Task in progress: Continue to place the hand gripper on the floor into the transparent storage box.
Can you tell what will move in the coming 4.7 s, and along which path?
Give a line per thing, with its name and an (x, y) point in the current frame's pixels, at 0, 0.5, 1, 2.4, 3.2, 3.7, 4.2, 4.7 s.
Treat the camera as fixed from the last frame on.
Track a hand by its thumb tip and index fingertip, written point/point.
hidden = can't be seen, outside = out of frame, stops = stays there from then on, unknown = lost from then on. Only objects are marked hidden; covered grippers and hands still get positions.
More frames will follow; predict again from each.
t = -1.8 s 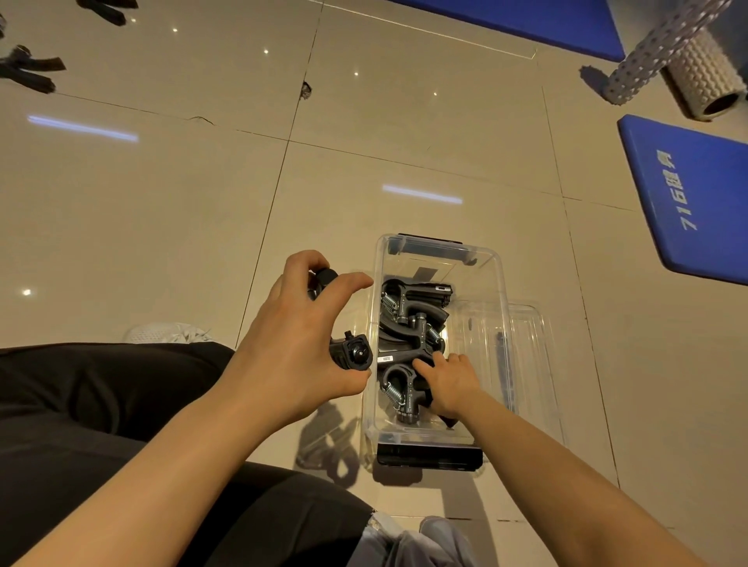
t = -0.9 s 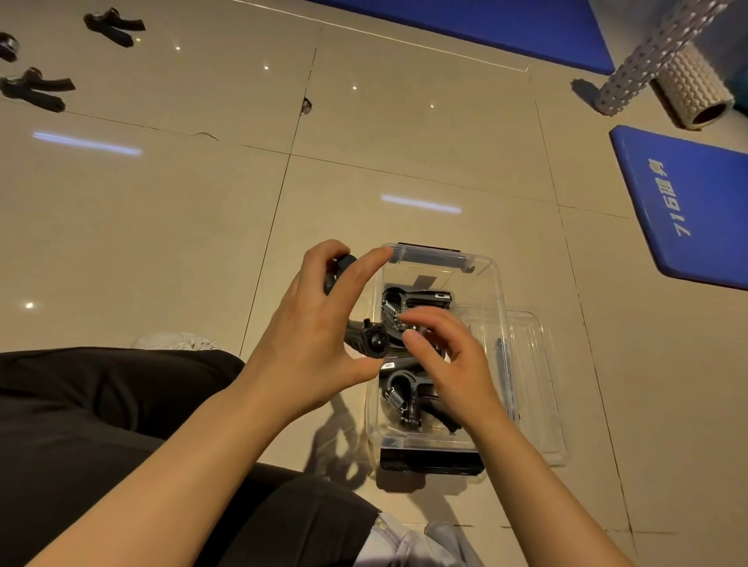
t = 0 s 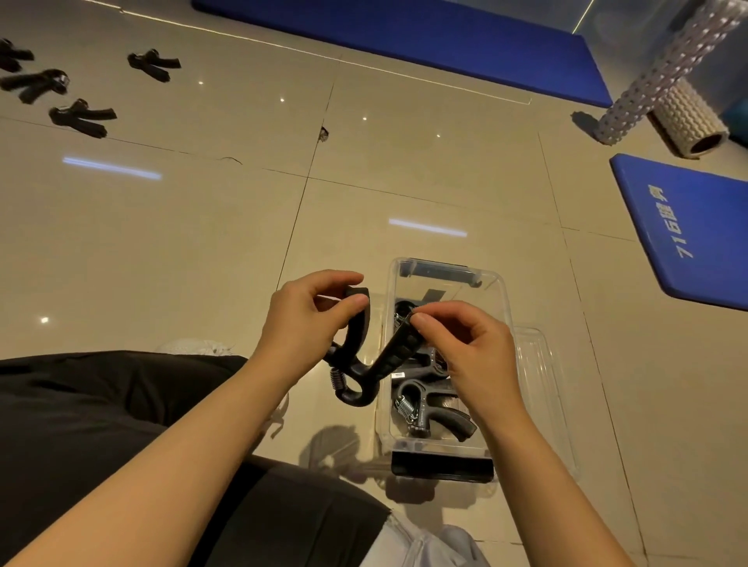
black hand gripper: (368, 359) (384, 360) (409, 382) (419, 385) (423, 397) (428, 403) (440, 416) hidden
left hand: (362, 295)/(365, 273) (369, 296)/(371, 282) (380, 312)/(380, 313) (392, 428)/(397, 331) (394, 407)/(396, 335) (388, 382)/(377, 328) (405, 341)/(414, 324) outside
right hand: (414, 320)/(412, 309) (430, 320)/(430, 294) (438, 311)/(434, 297) (395, 372)/(408, 327) (417, 372)/(428, 339) (454, 423)/(448, 373) (443, 360)/(444, 333) (61, 125)/(66, 105)

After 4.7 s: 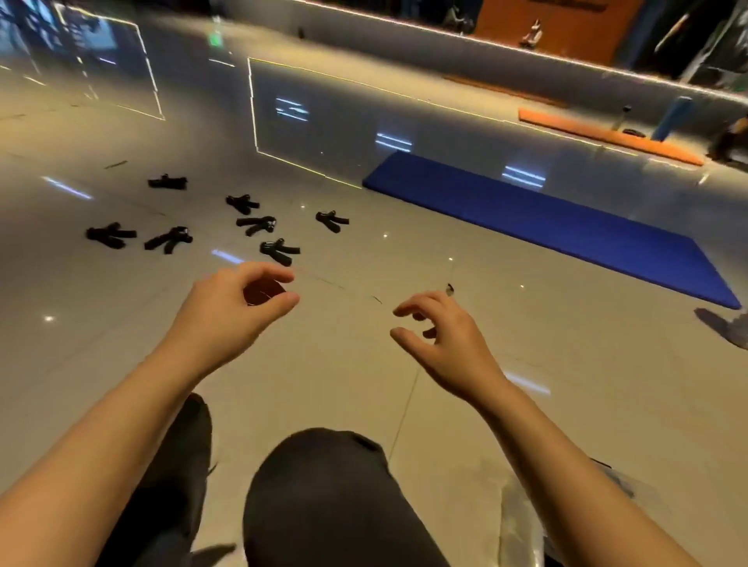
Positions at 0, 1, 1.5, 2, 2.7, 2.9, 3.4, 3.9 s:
black hand gripper: (332, 220) (332, 220) (332, 220) (332, 220) (332, 220) (332, 220) (332, 222) (329, 245)
left hand: (300, 293)/(300, 275) (153, 272)/(151, 267) (178, 209)/(174, 203) (261, 189)/(257, 181) (285, 222)/(280, 208) (290, 252)/(283, 253) (280, 269)/(281, 259) (278, 277)/(282, 258)
right hand: (391, 328)/(391, 312) (236, 302)/(238, 293) (227, 198)/(231, 185) (284, 173)/(286, 167) (297, 206)/(303, 202) (315, 229)/(324, 224) (336, 230)/(334, 228) (336, 260)/(331, 258)

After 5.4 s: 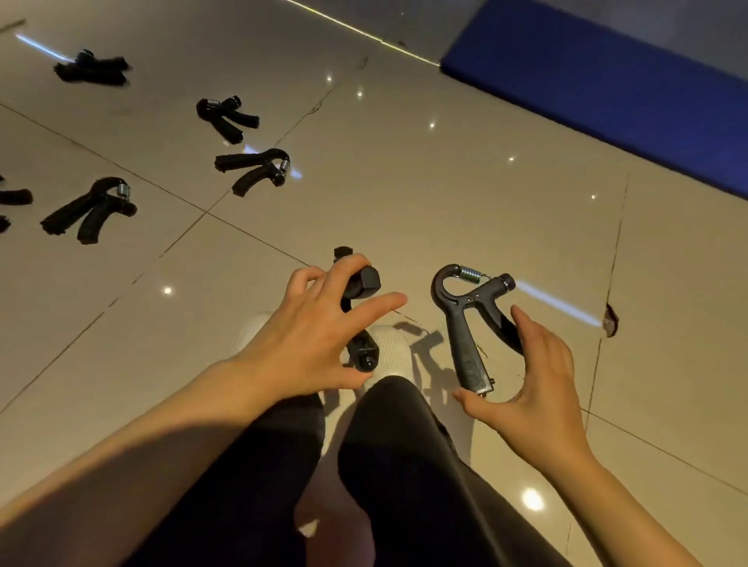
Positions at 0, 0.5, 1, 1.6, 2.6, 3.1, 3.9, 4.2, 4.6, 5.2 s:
black hand gripper: (471, 316) hidden hidden hidden outside outside outside outside outside outside

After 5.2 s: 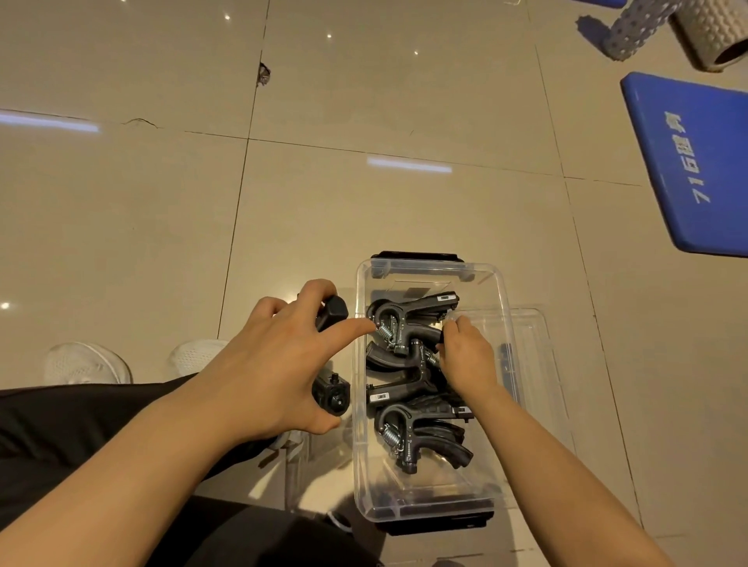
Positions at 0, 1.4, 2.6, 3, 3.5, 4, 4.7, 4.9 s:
black hand gripper: (409, 323) (401, 320) (408, 321) (404, 321) (406, 318) (424, 354) stops
black hand gripper: (328, 354) (328, 357) (324, 354) (321, 357) (339, 347) (485, 448) (457, 452) (443, 437)
left hand: (336, 440)/(360, 327) (335, 455)/(356, 343) (331, 448)/(354, 329) (325, 447)/(353, 330) (347, 434)/(378, 318) (518, 476)/(530, 290) (405, 438)/(405, 372) (399, 449)/(379, 358)
right hand: (448, 363)/(450, 344) (398, 336)/(419, 295) (429, 349)/(434, 317) (438, 350)/(421, 329) (418, 334)/(411, 313) (517, 427)/(493, 384) (509, 436)/(500, 419) (487, 412)/(481, 401)

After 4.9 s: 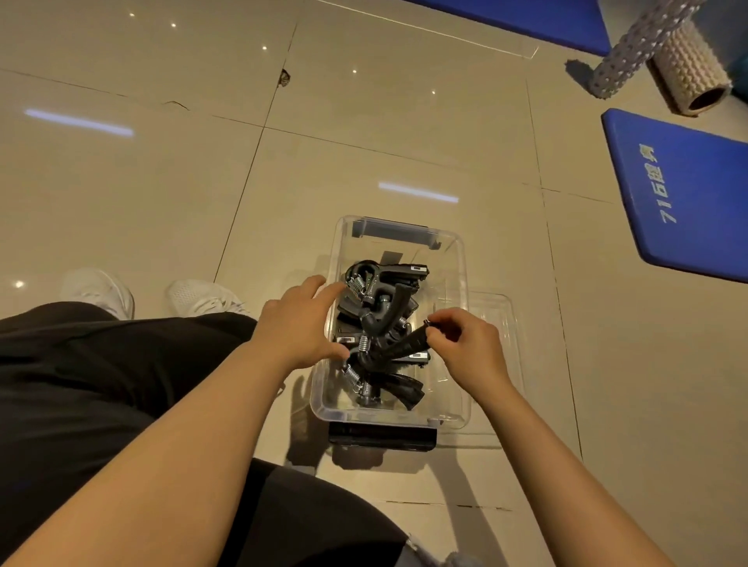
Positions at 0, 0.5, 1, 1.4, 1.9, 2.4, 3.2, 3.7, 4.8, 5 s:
black hand gripper: (386, 333) (373, 328) (374, 352) (370, 359) (370, 369) (381, 372) hidden hidden hidden hidden
left hand: (351, 347)/(343, 275) (325, 394)/(342, 294) (322, 394)/(331, 291) (322, 394)/(332, 294) (322, 395)/(332, 293) (351, 340)/(353, 302) outside outside outside outside
right hand: (429, 328)/(424, 319) (401, 335)/(394, 329) (402, 376)/(399, 351) (387, 383)/(384, 330) (385, 383)/(373, 337) (423, 364)/(427, 340) outside outside outside outside

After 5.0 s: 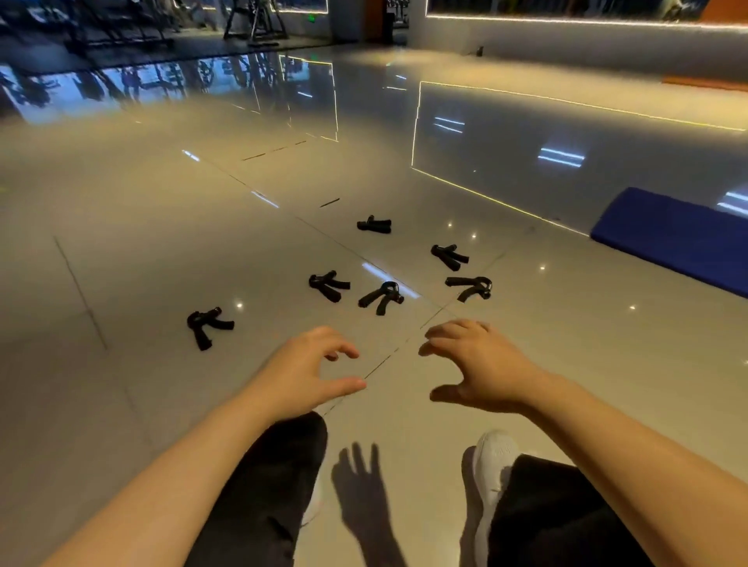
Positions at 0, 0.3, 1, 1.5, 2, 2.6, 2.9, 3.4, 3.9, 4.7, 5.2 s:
black hand gripper: (207, 325) (207, 325) (207, 325) (209, 324) (237, 326) (262, 337) (266, 339) (303, 359) (368, 403) hidden hidden
black hand gripper: (328, 284) (328, 284) (328, 284) (326, 283) (324, 302) (325, 334) (326, 338) (359, 344) (463, 389) hidden hidden
left hand: (370, 385)/(368, 355) (325, 334)/(332, 310) (290, 323)/(284, 304) (257, 327)/(232, 319) (263, 348)/(254, 332) (268, 351)/(255, 334) (276, 355)/(260, 337) (307, 391)/(309, 355) (372, 454)/(376, 403) unknown
right hand: (423, 392)/(411, 347) (396, 348)/(375, 313) (355, 298)/(350, 278) (322, 299)/(324, 283) (328, 321)/(327, 304) (329, 356)/(329, 336) (334, 370)/(327, 338) (385, 371)/(359, 337) (525, 435)/(469, 387) unknown

